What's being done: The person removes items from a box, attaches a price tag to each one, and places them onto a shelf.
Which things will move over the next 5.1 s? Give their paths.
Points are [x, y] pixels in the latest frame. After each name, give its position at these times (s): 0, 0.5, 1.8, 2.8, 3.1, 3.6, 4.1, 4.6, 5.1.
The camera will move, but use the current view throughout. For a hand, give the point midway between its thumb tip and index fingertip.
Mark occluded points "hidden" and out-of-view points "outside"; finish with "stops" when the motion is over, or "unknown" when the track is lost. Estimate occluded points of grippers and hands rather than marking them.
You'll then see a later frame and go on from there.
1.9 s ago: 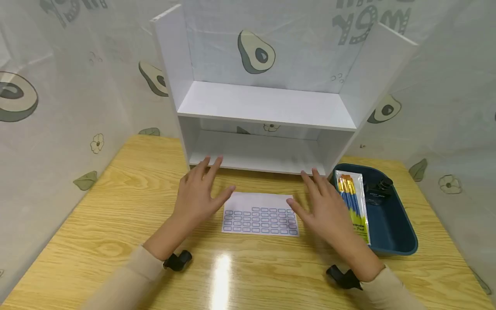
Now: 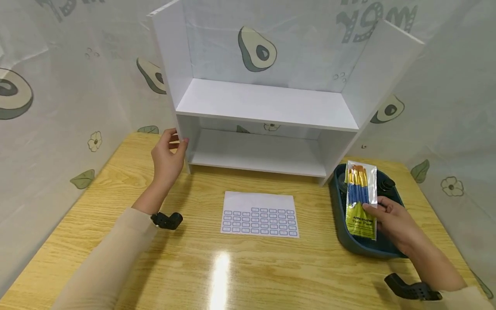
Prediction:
white sheet of blue-bordered labels: [260, 214] [260, 214] [256, 214] [249, 201] [241, 193] [260, 189] [274, 198] [266, 191] [264, 205]
pack of paintbrushes: [361, 200] [362, 190] [282, 238] [271, 244] stops
small blue-bordered price label: [255, 210] [255, 210] [255, 211] [244, 196] [237, 191] [252, 189] [272, 196] [266, 191] [276, 205]
small blue-bordered price label: [264, 210] [264, 210] [263, 211] [252, 193] [245, 187] [262, 183] [282, 191] [276, 186] hidden
left hand: [189, 135] [189, 137] [246, 193] [236, 193] [228, 187] [239, 189] [257, 195] [256, 190] [265, 201]
right hand: [366, 205] [371, 195] [288, 236] [278, 243] [279, 247] [288, 227] [290, 214] [284, 226] [283, 206]

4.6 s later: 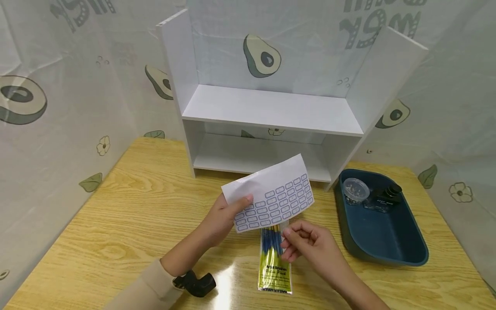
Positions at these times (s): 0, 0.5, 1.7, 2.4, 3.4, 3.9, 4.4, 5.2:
white sheet of blue-bordered labels: [270, 195] [268, 208] [261, 216] [221, 230] [219, 261] [217, 257] stops
small blue-bordered price label: [270, 195] [280, 209] [272, 218] [285, 218] [278, 231] [275, 231] stops
small blue-bordered price label: [280, 190] hidden hidden hidden [220, 253] hidden hidden hidden
left hand: [260, 193] [269, 204] [260, 209] [222, 207] [228, 207] [261, 233] [268, 236] [266, 236]
right hand: [288, 230] [287, 210] [284, 220] [294, 219] [286, 232] [283, 232] stops

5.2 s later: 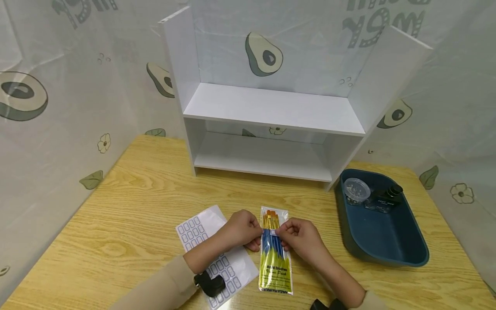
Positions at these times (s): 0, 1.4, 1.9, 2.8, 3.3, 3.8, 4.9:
pack of paintbrushes: [275, 250] [275, 249] [275, 250] [267, 216] [264, 205] [265, 201] [272, 166]
small blue-bordered price label: [274, 232] [274, 233] [273, 233] [266, 201] [263, 188] [263, 184] [270, 149]
left hand: [267, 235] [267, 235] [268, 235] [258, 202] [253, 190] [253, 186] [201, 145]
right hand: [281, 233] [284, 230] [280, 230] [280, 239] [277, 239] [279, 243] [286, 211]

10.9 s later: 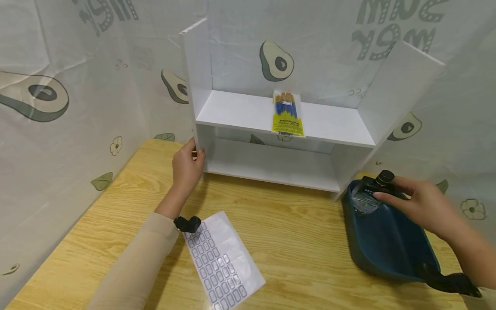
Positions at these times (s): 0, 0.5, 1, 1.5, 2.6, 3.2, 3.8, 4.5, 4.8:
white sheet of blue-bordered labels: [223, 262] [223, 262] [223, 262] [223, 262] [223, 262] [227, 264] [262, 250] [276, 200] [267, 193]
black ink bottle: [375, 190] [316, 207] [283, 219] [279, 222] [282, 222] stops
small blue-bordered price label: [226, 258] [226, 258] [226, 258] [226, 258] [226, 258] [229, 263] [268, 249] [284, 200] [280, 195]
left hand: [206, 145] [206, 146] [207, 146] [207, 146] [208, 191] [219, 230] [243, 222] [249, 194] [269, 203]
right hand: [380, 189] [322, 206] [288, 217] [284, 217] [281, 224] [289, 218] [299, 204] [310, 192] [307, 188]

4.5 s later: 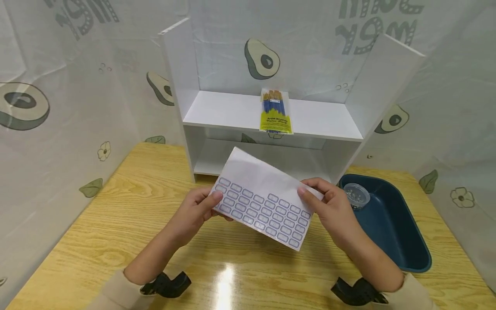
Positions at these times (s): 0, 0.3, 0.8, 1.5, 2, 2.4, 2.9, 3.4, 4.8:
white sheet of blue-bordered labels: [265, 199] [256, 191] [248, 191] [245, 194] [245, 191] [243, 191] [239, 185] [218, 189] [216, 237]
small blue-bordered price label: [273, 198] [269, 193] [265, 193] [269, 195] [266, 195] [264, 197] [266, 200] [281, 197] [276, 230]
left hand: [238, 194] [258, 201] [263, 198] [266, 198] [261, 196] [259, 194] [254, 194] [225, 188] [210, 236]
right hand: [300, 189] [297, 185] [288, 190] [279, 198] [277, 202] [275, 204] [276, 205] [291, 203] [285, 233]

